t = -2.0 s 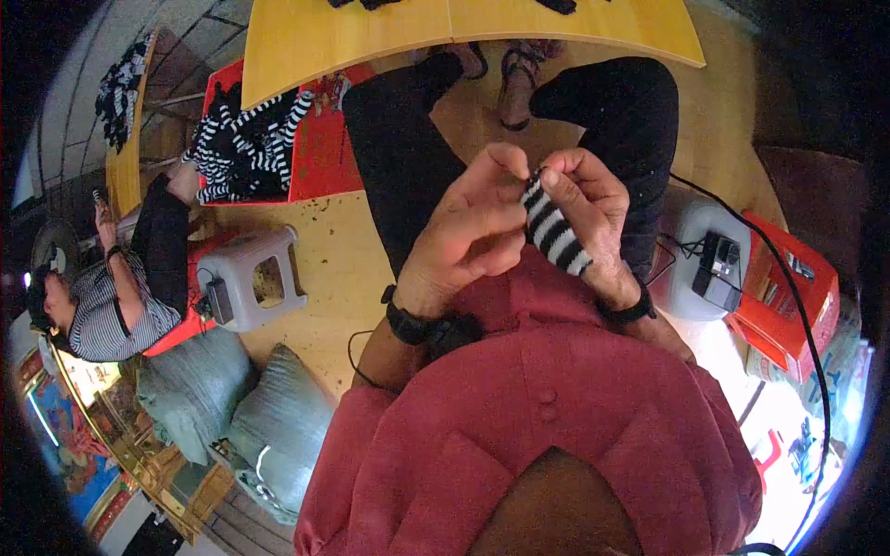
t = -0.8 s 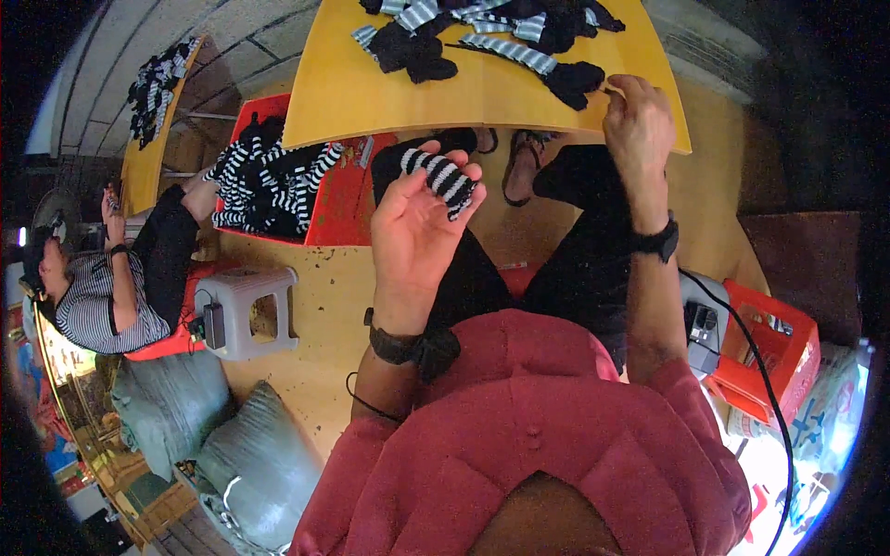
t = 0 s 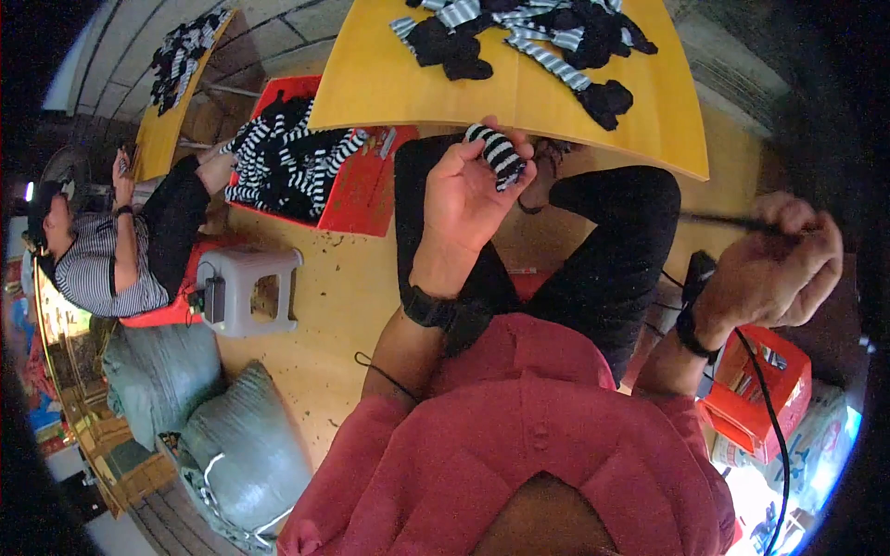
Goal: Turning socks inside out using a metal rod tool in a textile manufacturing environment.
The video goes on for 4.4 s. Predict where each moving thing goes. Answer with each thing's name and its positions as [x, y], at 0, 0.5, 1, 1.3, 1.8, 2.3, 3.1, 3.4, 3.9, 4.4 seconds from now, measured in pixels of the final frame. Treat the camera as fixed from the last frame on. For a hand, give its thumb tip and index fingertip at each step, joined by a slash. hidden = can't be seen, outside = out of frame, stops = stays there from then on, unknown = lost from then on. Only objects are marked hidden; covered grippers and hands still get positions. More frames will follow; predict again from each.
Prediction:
black-and-white striped sock with black foot: [498, 156] [452, 165] [456, 177] [471, 189] [455, 185] [474, 209] [478, 227] [478, 246] [463, 247] [472, 255]
thin dark metal rod: [737, 222] [516, 260] [506, 254] [514, 254] [516, 276] hidden hidden hidden [532, 308] hidden
left hand: [475, 142]/[492, 126] [424, 134]/[445, 130] [432, 139]/[448, 130] [451, 138]/[478, 157] [476, 168]/[486, 190] [516, 198]/[522, 228] [521, 226]/[540, 252] [450, 149]/[479, 160] [460, 165]/[465, 168] [481, 219]/[487, 199]
right hand: [808, 219]/[803, 200] [534, 310]/[518, 303] [522, 293]/[510, 283] [526, 291]/[513, 278] [528, 306]/[518, 296] [529, 299]/[521, 291] [538, 311]/[529, 299] [535, 314]/[526, 300] [542, 329]/[533, 309] [538, 331]/[544, 332]

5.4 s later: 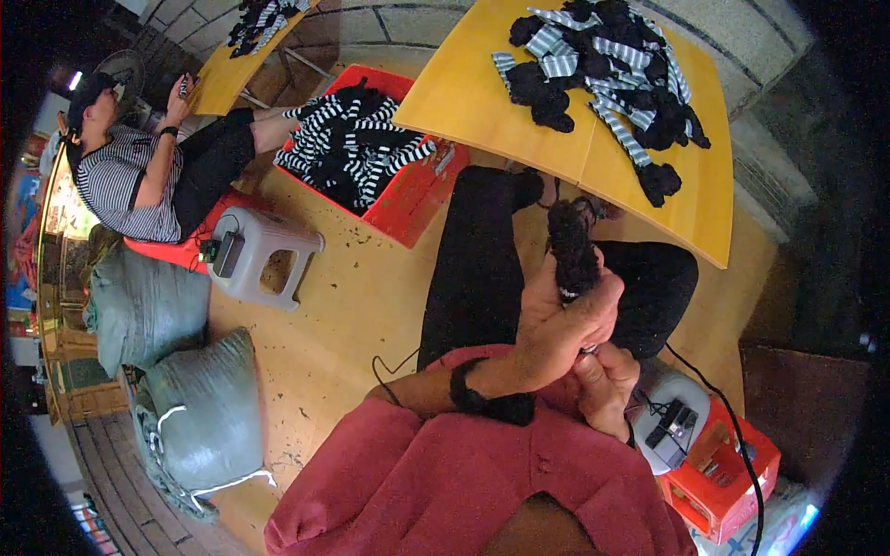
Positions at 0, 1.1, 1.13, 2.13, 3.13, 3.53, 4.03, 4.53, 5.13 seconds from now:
black-and-white striped sock with black foot: [574, 264] [572, 234] [570, 234] [566, 249] [580, 244] [566, 234] [518, 222] [534, 241] [587, 250]
left hand: [609, 283]/[596, 269] [608, 236]/[604, 232] [602, 228]/[599, 225] [572, 229]/[602, 230] [574, 242]/[600, 236] [566, 236]/[592, 227] [473, 155]/[506, 148] [492, 179]/[542, 183] [556, 254]/[566, 212]
right hand: [569, 364]/[568, 366] [577, 331]/[559, 345] [576, 332]/[560, 343] [575, 339]/[559, 345] [589, 340]/[577, 341] [587, 325]/[580, 333] [582, 347]/[575, 338] [573, 347]/[571, 335] [592, 344]/[579, 353]

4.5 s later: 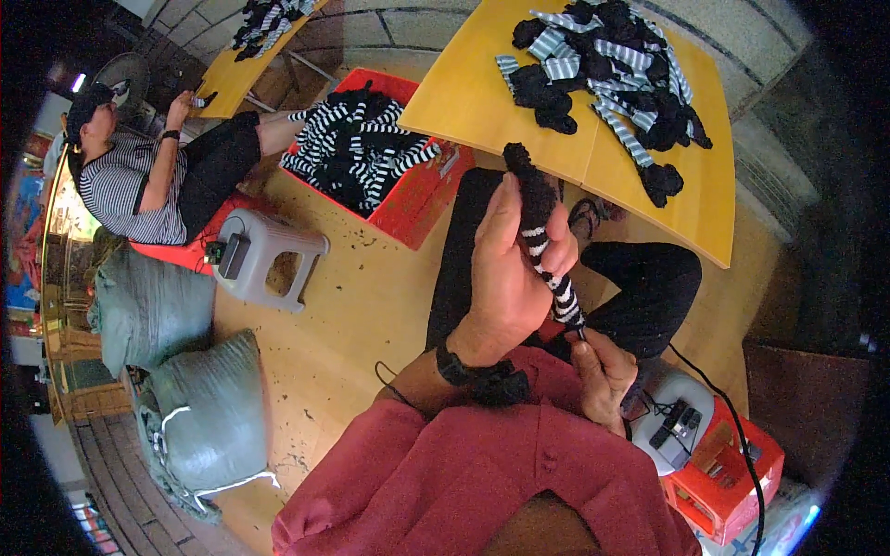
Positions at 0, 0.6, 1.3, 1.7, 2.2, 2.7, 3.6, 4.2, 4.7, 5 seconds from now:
black-and-white striped sock with black foot: [540, 239] [591, 247] [573, 223] [590, 242] [551, 219] [540, 212] [513, 213] [544, 225] [549, 230] [576, 236]
left hand: [498, 178]/[547, 182] [562, 251]/[570, 210] [544, 193]/[527, 176] [579, 243]/[558, 227] [530, 183]/[507, 164] [516, 184]/[523, 162] [505, 188]/[530, 181] [562, 254]/[565, 290] [517, 180]/[532, 174] [533, 208]/[542, 185]
right hand: [578, 346]/[576, 334] [596, 342]/[584, 351] [586, 341]/[580, 331] [592, 342]/[577, 343] [577, 346]/[570, 342] [576, 346]/[570, 335] [582, 348]/[577, 334] [575, 349]/[564, 352] [577, 345]/[569, 338] [595, 344]/[581, 346]

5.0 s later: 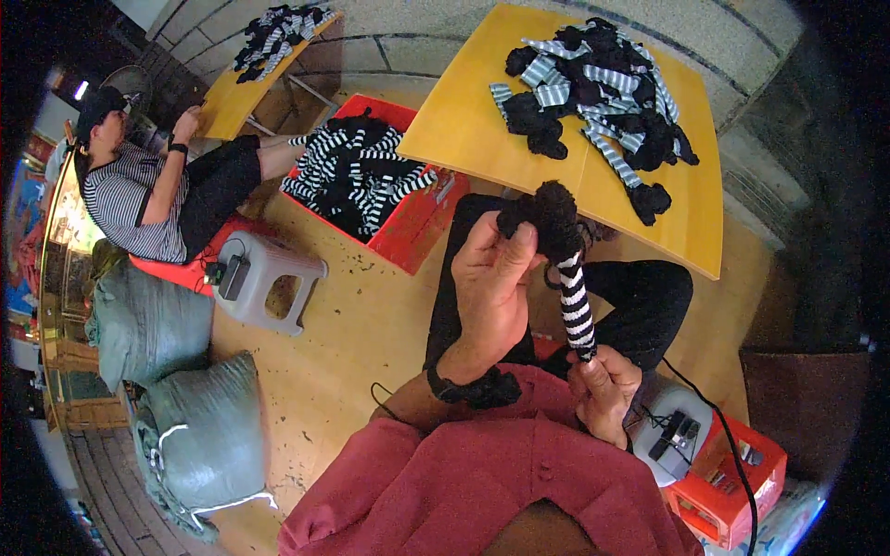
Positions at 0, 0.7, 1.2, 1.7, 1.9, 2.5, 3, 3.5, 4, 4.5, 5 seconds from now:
black-and-white striped sock with black foot: [566, 257] [568, 253] [553, 252] [554, 258] [540, 254] [529, 247] [552, 253] [539, 262] [547, 276] [529, 265] [537, 259]
left hand: [525, 233]/[534, 211] [557, 240]/[540, 209] [535, 229]/[510, 225] [558, 245]/[543, 219] [518, 204]/[526, 195] [528, 232]/[523, 205] [549, 268]/[541, 242] [504, 221]/[497, 202] [528, 246]/[523, 228] [507, 235]/[493, 223] [509, 215]/[509, 200]
right hand: [589, 359]/[575, 361] [579, 345]/[564, 351] [577, 350]/[563, 352] [577, 340]/[571, 342] [573, 345]/[568, 337] [575, 352]/[570, 343] [573, 342]/[559, 343] [578, 344]/[572, 338] [573, 354]/[556, 362] [561, 350]/[549, 353] [565, 345]/[561, 341]

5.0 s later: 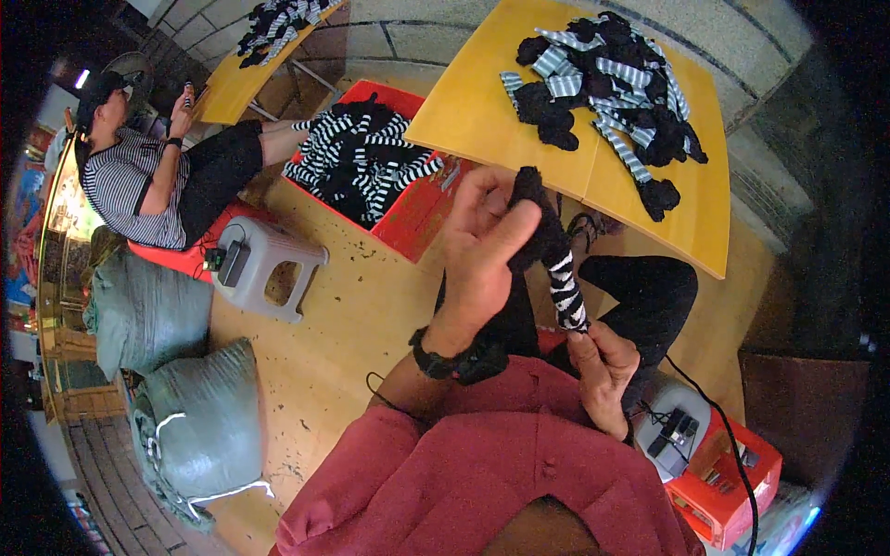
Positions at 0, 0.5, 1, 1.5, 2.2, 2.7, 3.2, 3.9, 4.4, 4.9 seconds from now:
black-and-white striped sock with black foot: [553, 250] [545, 255] [561, 249] [564, 242] [576, 251] [591, 251] [579, 251] [578, 246] [570, 261] [572, 237]
left hand: [526, 203]/[526, 188] [520, 193]/[531, 181] [538, 208]/[562, 201] [512, 172]/[530, 162] [576, 220]/[562, 204] [603, 258]/[596, 244] [576, 209]/[597, 220] [550, 194]/[552, 188] [581, 213]/[594, 233] [557, 180]/[581, 169]
right hand: [574, 338]/[570, 334] [571, 343]/[569, 334] [582, 332]/[568, 344] [590, 344]/[566, 357] [587, 345]/[570, 347] [604, 342]/[581, 355] [586, 342]/[567, 343] [583, 338]/[569, 339] [586, 348]/[567, 351] [580, 337]/[563, 341]

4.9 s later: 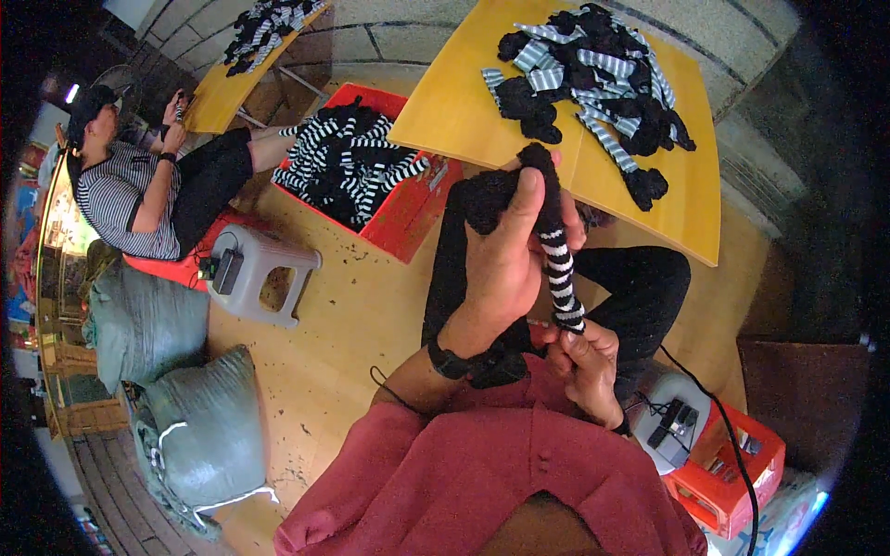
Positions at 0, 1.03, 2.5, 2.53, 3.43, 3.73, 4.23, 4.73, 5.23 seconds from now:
black-and-white striped sock with black foot: [549, 229] [514, 168] [516, 185] [517, 186] [552, 246] [584, 228] [575, 238] [588, 268] [589, 275]
left hand: [530, 173]/[556, 161] [484, 139]/[506, 142] [509, 147]/[499, 141] [511, 150]/[501, 141] [570, 249]/[567, 242] [556, 235]/[544, 224] [570, 262]/[571, 258] [573, 282]/[573, 278] [579, 274]/[576, 262]
right hand: [568, 331]/[550, 336] [570, 277]/[561, 276] [537, 271]/[527, 269] [539, 275]/[529, 272] [595, 251]/[600, 244] [593, 259]/[608, 249] [585, 275]/[596, 260] [593, 291]/[594, 284] [602, 294]/[597, 288]

